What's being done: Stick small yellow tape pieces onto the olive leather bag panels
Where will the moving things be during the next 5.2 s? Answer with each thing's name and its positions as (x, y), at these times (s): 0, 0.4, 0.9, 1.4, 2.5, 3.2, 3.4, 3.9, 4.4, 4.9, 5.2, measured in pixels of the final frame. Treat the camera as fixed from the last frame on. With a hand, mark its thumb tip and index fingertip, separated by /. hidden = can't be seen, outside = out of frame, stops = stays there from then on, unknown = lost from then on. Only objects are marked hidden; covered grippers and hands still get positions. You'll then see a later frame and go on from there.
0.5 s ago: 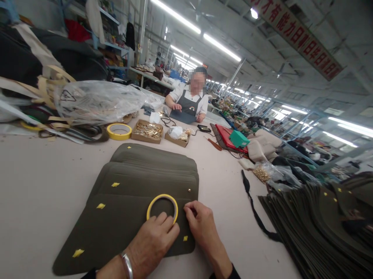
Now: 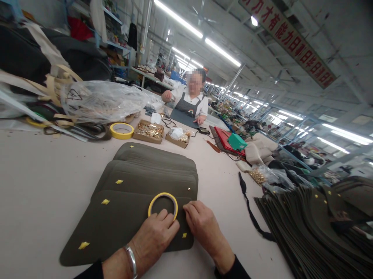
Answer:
yellow tape roll: (163, 209) (163, 208) (164, 218) (163, 216) (166, 222) (165, 226) (166, 227) (158, 204) (174, 216) (177, 210) (178, 208)
olive leather bag panel: (128, 225) (128, 225) (128, 225) (128, 225) (123, 239) (119, 247) (120, 248) (129, 236) (123, 254) stops
olive leather bag panel: (145, 184) (145, 184) (145, 184) (145, 184) (145, 184) (145, 184) (145, 184) (145, 184) (146, 206) stops
left hand: (171, 231)/(172, 234) (171, 227)/(172, 232) (173, 227)/(183, 204) (176, 228)/(179, 232) (175, 249)/(176, 252) (175, 246)/(176, 254) (174, 249)/(175, 255) (169, 234)/(170, 220) (181, 235)/(185, 235) (183, 226)/(191, 208) (186, 228)/(193, 215)
right hand: (189, 211)/(184, 214) (188, 205)/(184, 209) (189, 232)/(182, 225) (189, 233)/(182, 236) (191, 213)/(189, 207) (191, 213)/(187, 217) (192, 218)/(187, 223) (191, 223)/(186, 225) (194, 236)/(185, 239) (196, 227)/(190, 221) (195, 227)/(188, 230)

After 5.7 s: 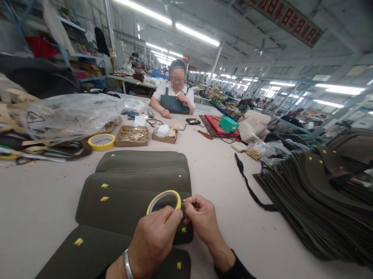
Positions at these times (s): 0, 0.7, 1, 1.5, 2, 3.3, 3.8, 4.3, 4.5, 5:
yellow tape roll: (164, 205) (162, 210) (163, 210) (150, 226) (153, 217) (154, 202) stops
olive leather bag panel: (133, 210) (133, 210) (133, 210) (133, 210) (133, 210) (133, 210) (124, 214) stops
small yellow tape piece: (184, 202) (181, 197) (178, 202) (181, 201) (176, 213) stops
small yellow tape piece: hidden hidden hidden hidden hidden (173, 209) (185, 199) (179, 199) (185, 189) (180, 197)
left hand: (176, 218)/(179, 223) (175, 227)/(176, 230) (175, 228)/(175, 230) (156, 247)/(167, 241) (169, 231)/(173, 227) (166, 215)/(173, 210) (170, 211)/(173, 212) (168, 210)/(170, 214) (168, 208)/(171, 210) (168, 207)/(171, 208)
right hand: (186, 204)/(185, 208) (187, 201)/(185, 196) (187, 205)/(183, 207) (185, 202)/(181, 204) (190, 200)/(185, 195) (180, 213)/(173, 219) (186, 197)/(186, 201) (183, 199)/(179, 203) (184, 197)/(185, 190) (184, 198)/(181, 200)

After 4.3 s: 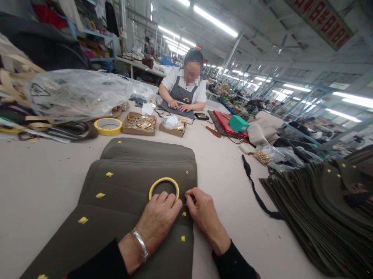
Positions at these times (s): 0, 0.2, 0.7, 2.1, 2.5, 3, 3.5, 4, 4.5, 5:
olive leather bag panel: (128, 207) (128, 206) (128, 206) hidden hidden (118, 211) stops
small yellow tape piece: (186, 195) (192, 186) (187, 194) hidden hidden hidden hidden hidden hidden hidden
right hand: (190, 196)/(186, 199) (191, 194)/(192, 187) (192, 195)/(187, 197) unknown

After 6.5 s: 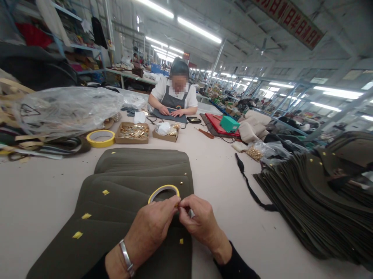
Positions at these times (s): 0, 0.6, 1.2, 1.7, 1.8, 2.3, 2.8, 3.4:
yellow tape roll: (164, 198) (158, 194) (158, 193) (158, 193) (158, 195) (157, 197) (158, 195) (157, 199)
small yellow tape piece: (179, 204) (185, 187) (182, 185) (179, 184) stops
left hand: (174, 210)/(179, 201) (169, 205)/(173, 208) (169, 205)/(171, 207) (168, 203)/(171, 206) (168, 205)/(171, 209) (170, 206)/(176, 191) (170, 207)/(175, 199) (169, 211)/(172, 214)
right hand: (184, 208)/(179, 212) (186, 187)/(186, 190) (183, 183)/(182, 179) (183, 185)/(180, 188) (182, 184)/(180, 186) (183, 199)/(178, 196) (180, 204)/(175, 208) (185, 202)/(185, 206)

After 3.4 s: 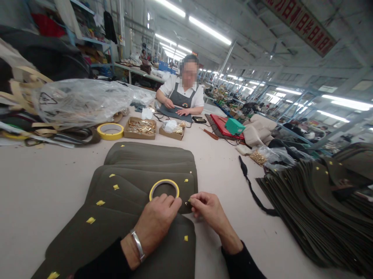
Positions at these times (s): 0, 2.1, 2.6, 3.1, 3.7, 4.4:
yellow tape roll: (164, 193) (166, 196) (170, 195) (175, 193) (165, 179) (163, 185)
olive leather bag panel: (138, 181) (138, 181) (138, 181) (138, 181) (138, 186) (136, 192)
left hand: (175, 206)/(178, 209) (175, 210)/(189, 197) unknown
right hand: (190, 198)/(189, 202) (188, 209)/(180, 208) unknown

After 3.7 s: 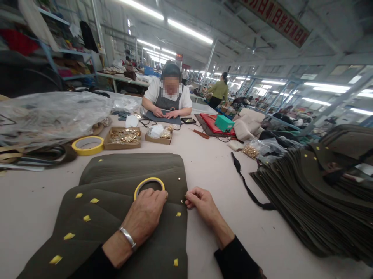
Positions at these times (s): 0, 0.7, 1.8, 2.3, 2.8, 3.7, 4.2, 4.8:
yellow tape roll: (150, 191) (149, 198) (149, 198) (153, 197) (155, 198) (154, 198) (153, 199) (147, 199)
olive leather bag panel: (119, 204) (117, 212) (112, 210) (105, 210) stops
small yellow tape piece: (186, 201) (181, 202) hidden (179, 218) stops
small yellow tape piece: hidden hidden hidden hidden (170, 207) (178, 192) stops
left hand: (162, 200)/(165, 201) (162, 207)/(165, 211) (159, 207)/(166, 209) (163, 207)/(172, 199) (166, 212)/(173, 198) (164, 211)/(168, 214) (163, 212)/(167, 216) (157, 209)/(162, 212)
right hand: (186, 193)/(187, 198) (184, 202)/(183, 207) (186, 203)/(180, 205) (181, 205)/(176, 206) (175, 210)/(169, 213) (180, 191)/(179, 196) (180, 191)/(180, 186) (180, 191)/(177, 193)

